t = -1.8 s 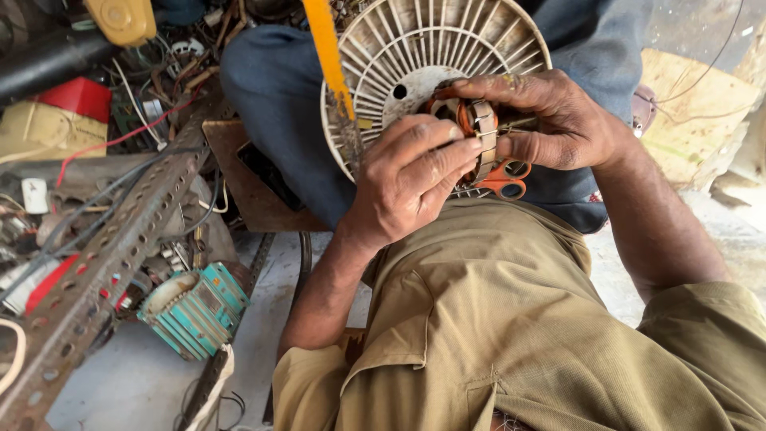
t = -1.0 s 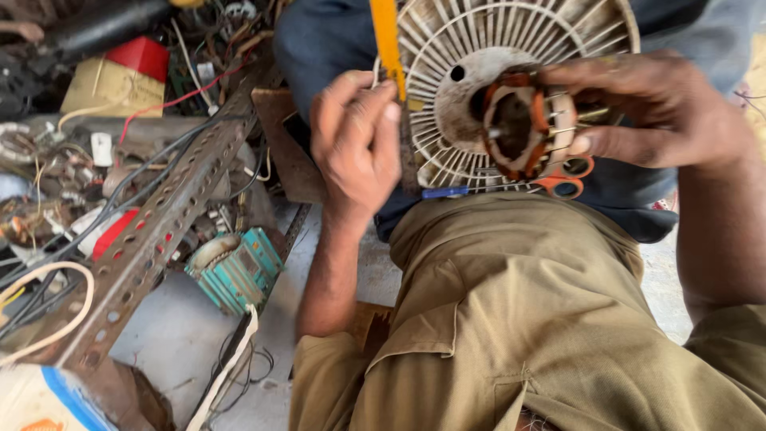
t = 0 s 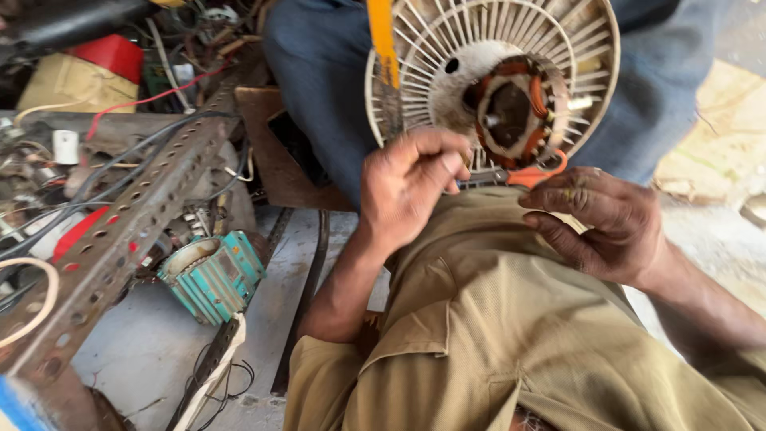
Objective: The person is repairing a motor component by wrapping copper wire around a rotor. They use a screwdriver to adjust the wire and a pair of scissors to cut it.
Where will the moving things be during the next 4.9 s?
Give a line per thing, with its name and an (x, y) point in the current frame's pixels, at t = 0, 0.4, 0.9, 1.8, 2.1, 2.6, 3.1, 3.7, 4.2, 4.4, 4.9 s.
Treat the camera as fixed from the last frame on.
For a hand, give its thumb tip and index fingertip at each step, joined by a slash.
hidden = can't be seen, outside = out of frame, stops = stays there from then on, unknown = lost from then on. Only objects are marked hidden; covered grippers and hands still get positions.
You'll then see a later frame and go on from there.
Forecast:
orange-handled scissors: (517, 177) (513, 178) (503, 180) (502, 210) (525, 183) (537, 181) stops
small yellowish insulation paper piece: hidden hidden hidden (470, 175) (494, 183) (536, 197) (549, 195) (574, 126) (569, 126) (563, 127) (551, 129)
left hand: (455, 159)/(459, 141) (471, 180)/(478, 165) (453, 170)/(437, 144) (460, 182)/(444, 154) (444, 176)/(438, 149) (528, 216)/(544, 202) (545, 197)/(546, 183) (554, 131)/(571, 115) (552, 136)/(570, 118) (560, 139)/(572, 120) (558, 135)/(562, 117)
right hand: (530, 215)/(530, 197) (534, 206)/(519, 182) (536, 213)/(517, 179) (511, 236)/(496, 188) (547, 212)/(526, 187) (547, 210)/(540, 190) (558, 203)/(563, 192) (547, 174)/(590, 123) (543, 176)/(580, 124) stops

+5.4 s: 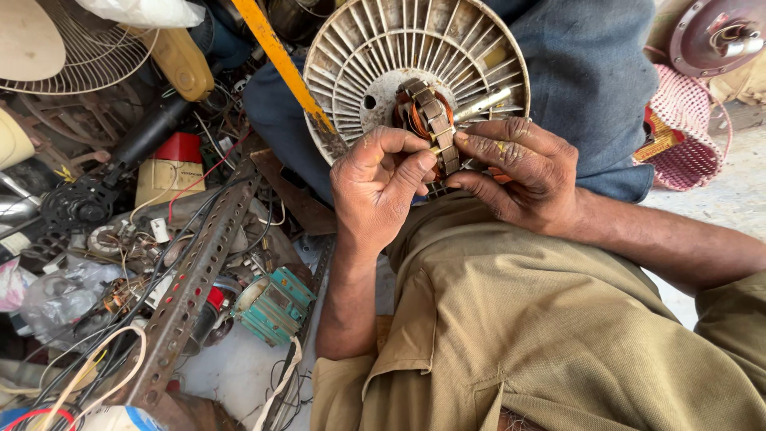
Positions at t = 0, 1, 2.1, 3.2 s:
copper-wound motor stator ring: (426, 126) (420, 141) (419, 133) (419, 133)
left hand: (428, 153)/(422, 145) (313, 194)/(306, 193) (370, 187)/(369, 185) (362, 195)/(354, 197)
right hand: (452, 188)/(461, 139) (433, 195)/(434, 126) (494, 140)/(517, 104) (504, 139)/(522, 111)

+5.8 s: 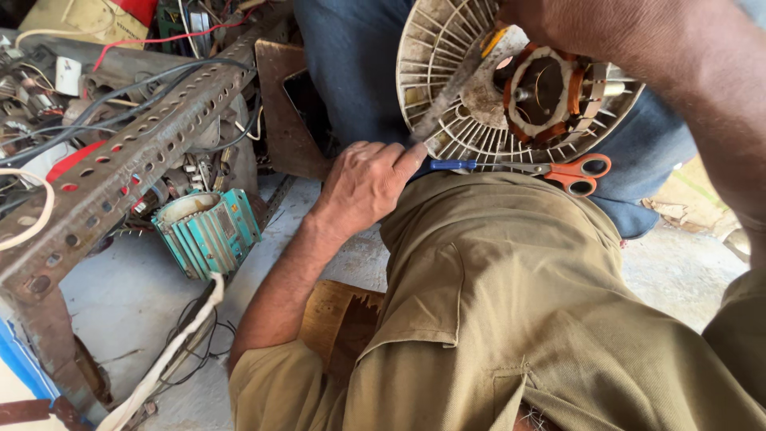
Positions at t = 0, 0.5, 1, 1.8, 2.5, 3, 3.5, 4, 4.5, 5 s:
small blue screwdriver: (469, 165) (469, 165) (469, 165) (469, 165) (469, 165) (469, 165) (469, 165) (469, 165) (420, 177) (395, 160)
left hand: (401, 160)/(417, 145) (408, 145)/(429, 123) (411, 130)/(422, 129) (410, 138)/(427, 125) (436, 165)/(422, 156) (435, 158)/(433, 137) (415, 142)/(422, 136) (444, 177)/(445, 148) (399, 191)/(405, 172) (389, 178)/(387, 160)

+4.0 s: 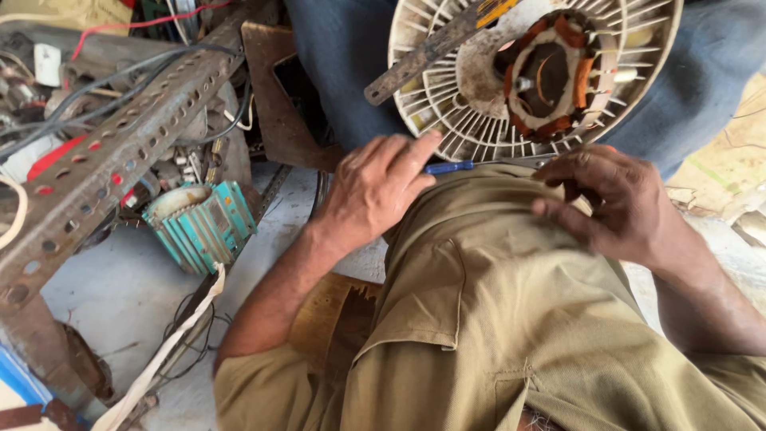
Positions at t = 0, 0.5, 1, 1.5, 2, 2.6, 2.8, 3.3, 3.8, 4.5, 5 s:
small blue screwdriver: (463, 165) (405, 177) (379, 160) (378, 161) (378, 162) (357, 163) (356, 176) (370, 183) (393, 163) (423, 135) (423, 135)
small yellowish insulation paper piece: hidden hidden hidden hidden hidden hidden hidden (440, 162) hidden hidden (541, 174)
left hand: (434, 173)/(434, 143) (386, 192)/(391, 172) (374, 179)/(372, 161) (413, 173)/(410, 181) (366, 182)/(367, 167) (356, 168)/(352, 156) (359, 179)/(355, 166) (372, 185)/(368, 171) (419, 144)/(420, 133) (445, 178)/(456, 170) (542, 197)/(553, 176)
right hand: (536, 205)/(542, 178) (512, 191)/(516, 170) (463, 213)/(468, 182) (467, 204)/(467, 175) (462, 211)/(459, 178) (429, 194)/(420, 126) (437, 183)/(427, 139) (464, 176)/(454, 156) (472, 197)/(472, 173) (555, 178)/(561, 159) (551, 199)/(553, 180)

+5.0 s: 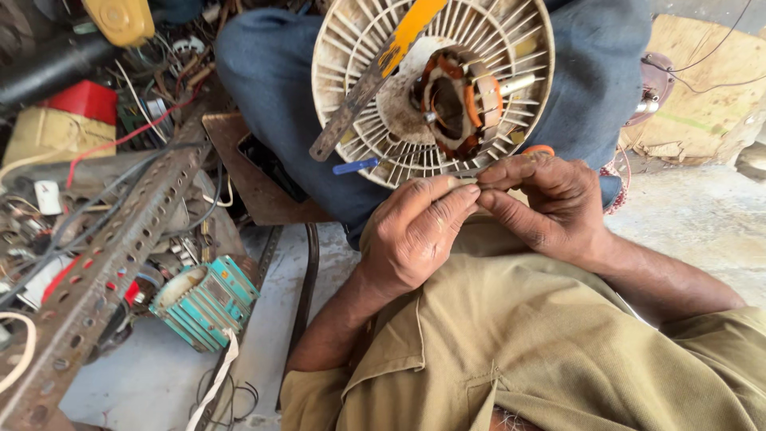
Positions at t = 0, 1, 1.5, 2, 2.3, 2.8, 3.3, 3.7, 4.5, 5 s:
copper-wound motor stator ring: (461, 102) (461, 102) (473, 99) (473, 92) (475, 98) (471, 94) (463, 98) (468, 113) (478, 105) (478, 105)
yellow worn hacksaw blade: (387, 60) (387, 60) (387, 60) (387, 60) (387, 60) (387, 60) (387, 60) (396, 68) (410, 41) (395, 49)
small yellowish insulation paper piece: (469, 182) (514, 163) (507, 149) (500, 135) (496, 126) hidden hidden hidden hidden hidden
left hand: (472, 204)/(470, 186) (503, 168)/(505, 150) (497, 131)/(510, 110) (500, 135)/(503, 113) (491, 134)/(488, 107) (487, 118)/(474, 113) (465, 120)/(457, 104) (323, 155)/(309, 140) (363, 142)/(360, 149) (355, 140)/(352, 145)
right hand: (491, 200)/(485, 183) (519, 163)/(530, 154) (497, 163)/(529, 114) (495, 161)/(529, 110) (495, 164)/(527, 112) (493, 161)/(523, 110) (474, 171)/(518, 103) (463, 177)/(496, 59) (532, 163)/(550, 77) (532, 151)/(551, 79)

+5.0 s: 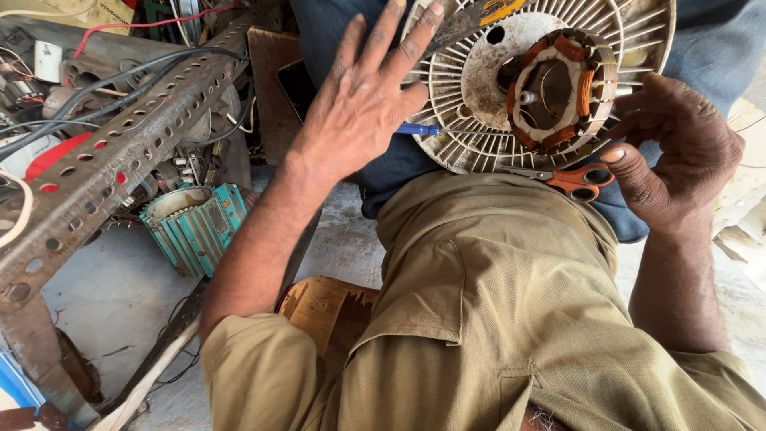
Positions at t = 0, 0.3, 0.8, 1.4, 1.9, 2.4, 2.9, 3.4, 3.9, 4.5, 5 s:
small yellowish insulation paper piece: hidden hidden (483, 130) (540, 190) (550, 183) hidden hidden hidden hidden hidden hidden
left hand: (414, 93)/(405, 99) (430, 97)/(429, 99) (482, 127)/(485, 118) (526, 198)/(545, 192) (537, 186)/(550, 161) (425, 104)/(433, 90) (454, 122)/(446, 112) (454, 116)/(445, 104) (445, 118)/(437, 115) (448, 111)/(444, 103) (535, 192)/(536, 177)
right hand: (603, 153)/(646, 85) (608, 142)/(648, 89) (617, 162)/(645, 125) (550, 200)/(543, 185) (564, 200)/(568, 185) (563, 182)/(567, 161) (559, 184)/(568, 163) (560, 185)/(569, 163) (561, 184)/(569, 164) (557, 186)/(566, 164) (548, 197)/(533, 179)

